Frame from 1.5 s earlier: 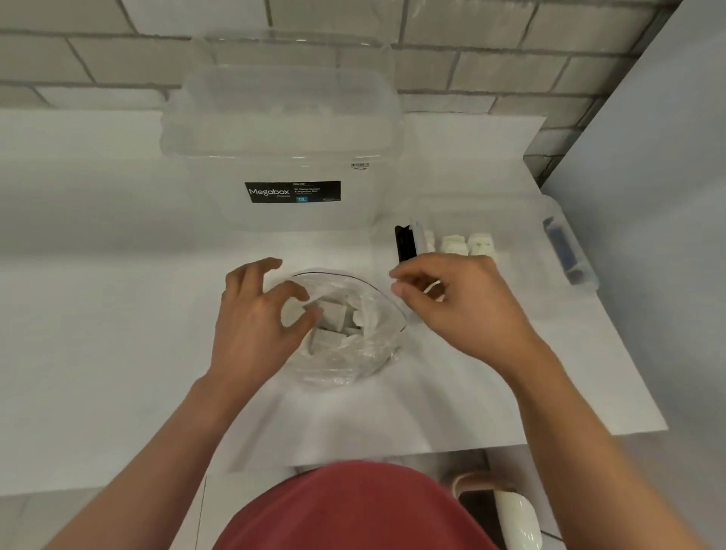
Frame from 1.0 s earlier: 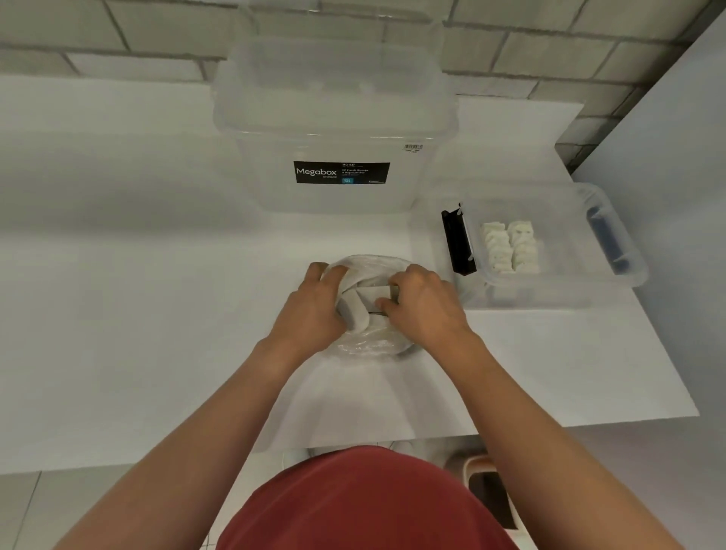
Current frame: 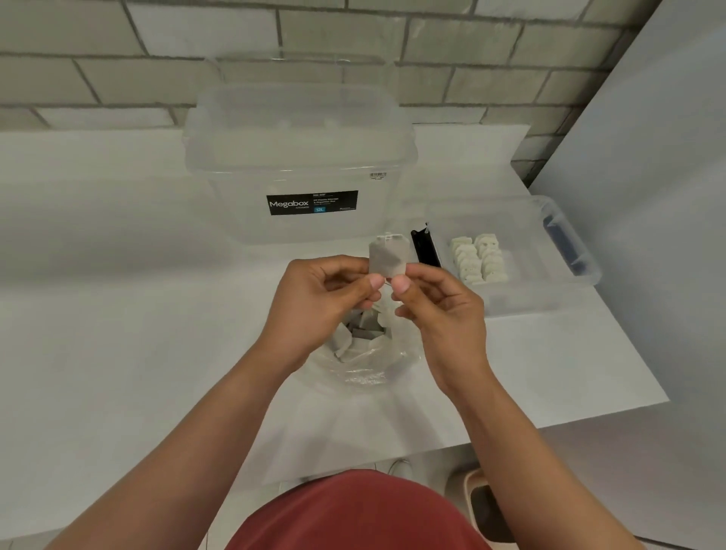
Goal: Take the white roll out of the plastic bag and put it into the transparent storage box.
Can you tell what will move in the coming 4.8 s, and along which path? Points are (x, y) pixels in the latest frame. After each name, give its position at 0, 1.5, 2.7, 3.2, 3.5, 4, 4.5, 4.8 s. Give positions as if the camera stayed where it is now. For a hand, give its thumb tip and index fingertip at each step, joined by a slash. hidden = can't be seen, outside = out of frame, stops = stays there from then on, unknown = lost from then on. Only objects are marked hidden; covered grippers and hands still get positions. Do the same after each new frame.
clear plastic zip bag: (365, 344) (365, 344) (341, 339) (355, 335) stops
small white roll: (388, 256) (497, 278) hidden hidden hidden hidden hidden hidden
small white roll: hidden hidden (334, 326) (343, 330) (330, 325) (402, 283) (533, 230) (517, 242)
left hand: (377, 279)/(378, 270) (481, 291)/(482, 283) (316, 357)/(318, 311) (332, 343)/(325, 293) (345, 334)/(341, 334) (399, 309)/(391, 265) (469, 292)/(467, 274) (461, 293)/(464, 286)
right hand: (396, 283)/(404, 265) (510, 277)/(503, 277) (351, 330)/(346, 328) (337, 316)/(327, 302) (323, 306)/(316, 285) (416, 266)/(409, 265) (553, 216)/(545, 217) (530, 225)/(524, 230)

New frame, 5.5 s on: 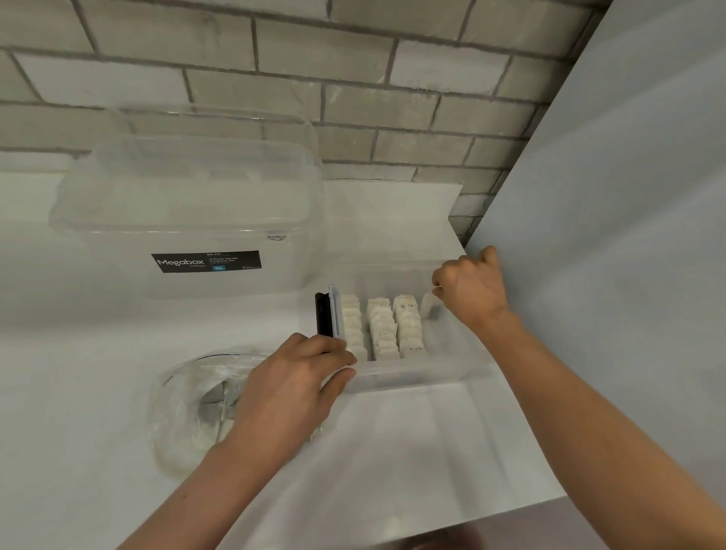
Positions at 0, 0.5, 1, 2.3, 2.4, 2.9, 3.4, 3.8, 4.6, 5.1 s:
clear plastic zip bag: (210, 411) (210, 411) (231, 403) (216, 415) (216, 415) (216, 415) (216, 415) (216, 415) (216, 415) (214, 409)
small white roll: hidden hidden hidden (222, 371) (230, 363) (353, 327) (437, 310) (430, 307) stops
left hand: (349, 376)/(353, 368) (228, 383)/(221, 357) (194, 421)/(218, 362) (216, 400)/(220, 344) (223, 384)/(231, 359) (333, 353)/(337, 326) (366, 359)/(365, 360) (367, 359)/(364, 361) (214, 388)/(210, 373) (207, 417)/(209, 355)
right hand: (451, 298)/(458, 301) (318, 348)/(322, 333) (265, 386)/(267, 391) (236, 366)/(230, 365) (238, 362)/(233, 359) (377, 318)/(369, 318) (448, 293)/(445, 298) (476, 319)/(466, 316) (286, 350)/(280, 336) (226, 403)/(225, 404)

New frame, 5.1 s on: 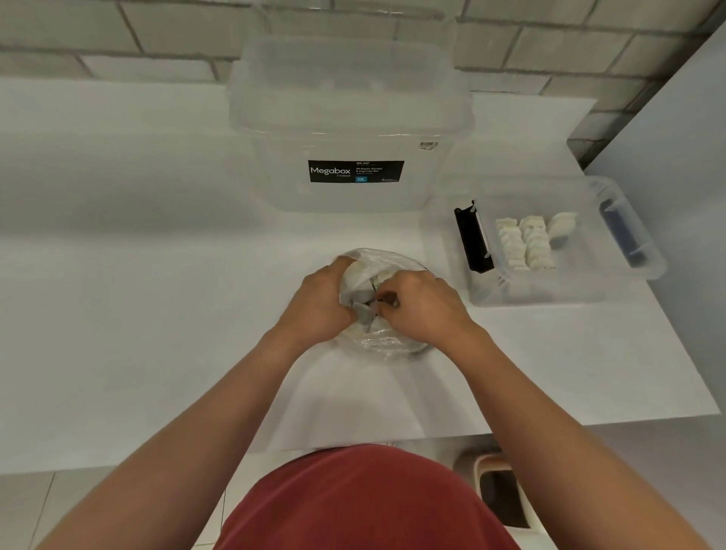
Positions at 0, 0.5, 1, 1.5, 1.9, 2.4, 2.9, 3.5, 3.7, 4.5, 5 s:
clear plastic zip bag: (380, 304) (382, 305) (420, 300) (420, 300) (420, 300) (420, 300) (420, 300) (420, 300) (420, 300) (368, 308) (359, 310)
small white roll: hidden hidden (405, 238) (432, 251) (462, 259) (602, 203) (563, 229) stops
left hand: (364, 313)/(359, 260) (371, 314)/(373, 265) (408, 269)/(393, 231) (414, 254)/(425, 249) (443, 270)/(456, 239) (554, 274)/(547, 255) (530, 285)/(532, 274) (515, 273)/(514, 256) (402, 268)/(396, 252) (333, 299)/(352, 254) (325, 291)/(353, 255)
right hand: (380, 302)/(375, 304) (373, 308)/(372, 310) (423, 253)/(425, 252) (432, 264)/(434, 259) (479, 253)/(476, 238) (630, 192)/(617, 192) (590, 223)/(584, 230) (601, 206)/(588, 204) (565, 200)/(556, 189) (377, 294)/(366, 288) (357, 297)/(356, 280)

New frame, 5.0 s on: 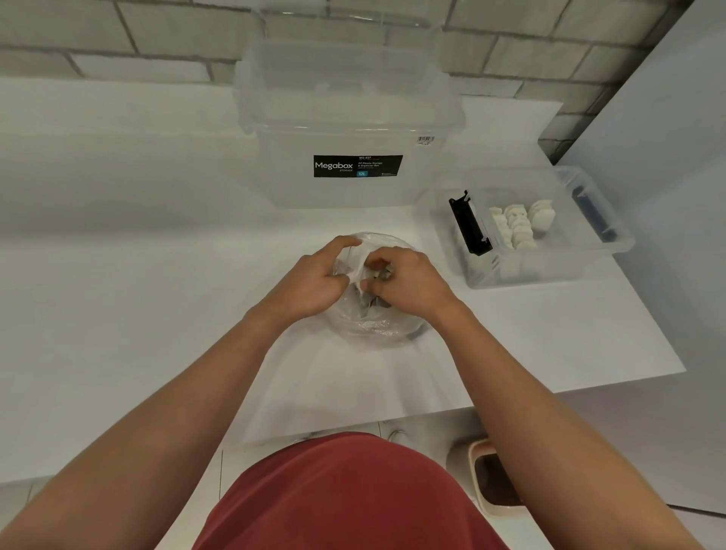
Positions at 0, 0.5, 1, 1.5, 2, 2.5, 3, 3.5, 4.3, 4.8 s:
clear plastic zip bag: (374, 291) (375, 291) (400, 278) (400, 278) (400, 278) (400, 278) (400, 278) (400, 278) (377, 284) (406, 274)
small white roll: hidden (377, 274) (411, 223) (456, 217) (574, 192) (547, 224) stops
left hand: (337, 277)/(362, 242) (346, 268)/(361, 240) (407, 245)/(405, 220) (446, 230)/(443, 213) (525, 254)/(519, 241) (508, 256)/(508, 252) (500, 257)/(496, 239) (366, 290)/(359, 275) (344, 295)/(347, 247) (395, 267)/(387, 223)
right hand: (366, 283)/(363, 268) (381, 293)/(368, 261) (417, 236)/(407, 189) (476, 207)/(474, 205) (603, 182)/(590, 185) (581, 223)/(578, 227) (567, 204)/(565, 197) (401, 273)/(386, 270) (364, 289)/(367, 293) (417, 232)/(398, 231)

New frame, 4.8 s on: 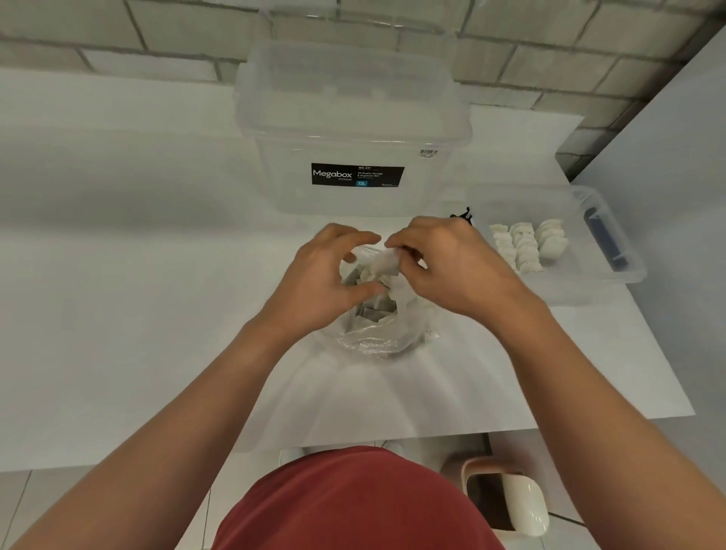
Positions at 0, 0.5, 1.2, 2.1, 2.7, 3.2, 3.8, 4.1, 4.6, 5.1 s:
clear plastic zip bag: (377, 312) (377, 312) (377, 312) (377, 312) (377, 312) (358, 315) (372, 314) stops
small white roll: (382, 261) (404, 266) (580, 209) (555, 250) (554, 253) (554, 253) (554, 253) (554, 253) (554, 253) hidden
small white roll: hidden hidden hidden hidden hidden hidden (356, 304) (373, 293) (394, 261) (508, 232)
left hand: (382, 286)/(378, 240) (408, 284)/(410, 275) (522, 275)/(519, 252) (520, 283)/(523, 269) (357, 279)/(348, 267) (347, 350)/(340, 283) (352, 312)/(350, 270) (363, 288)/(369, 280) (394, 280)/(397, 268) (467, 274)/(466, 252)
right hand: (407, 253)/(389, 249) (420, 246)/(410, 245) (611, 203)/(600, 202) (573, 237)/(574, 238) (430, 274)/(425, 263) (378, 333)/(383, 328) (372, 294)/(367, 300) (373, 277)/(370, 272) (411, 247)/(403, 247) (526, 217)/(524, 219)

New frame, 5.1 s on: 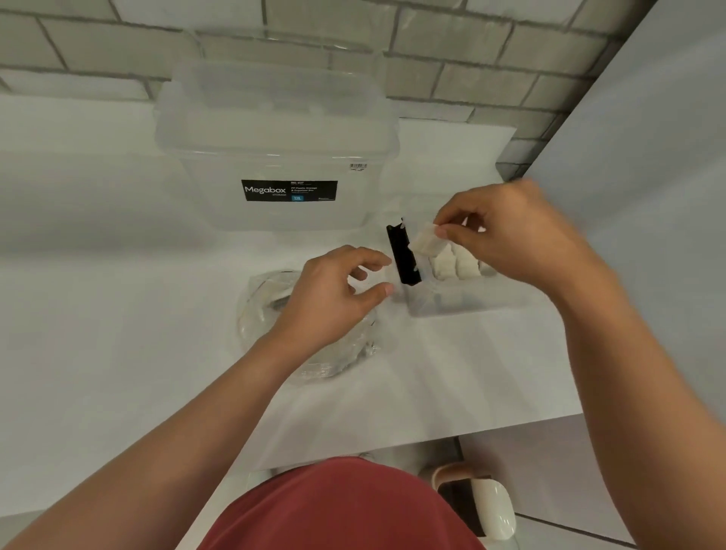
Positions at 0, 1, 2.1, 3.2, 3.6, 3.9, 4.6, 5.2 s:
clear plastic zip bag: (297, 327) (297, 327) (297, 327) (303, 320) (312, 321) stops
small white roll: (428, 240) (494, 266) stops
small white roll: hidden hidden hidden hidden (306, 294) (318, 291) (323, 288) (336, 278)
small white roll: hidden hidden hidden hidden hidden (315, 318) (320, 311) (336, 311)
left hand: (391, 284)/(390, 262) (444, 286)/(438, 276) (278, 326)/(280, 304) (285, 334)/(289, 289) (279, 292)/(290, 285) (289, 285)/(295, 285) (304, 278)/(309, 276) (323, 267)/(331, 263)
right hand: (441, 226)/(440, 228) (514, 248)/(514, 254) (328, 324)/(342, 296) (315, 313)/(309, 304) (328, 309)/(322, 313) (330, 317)/(324, 322) (338, 306)/(331, 310) (356, 301)/(349, 294)

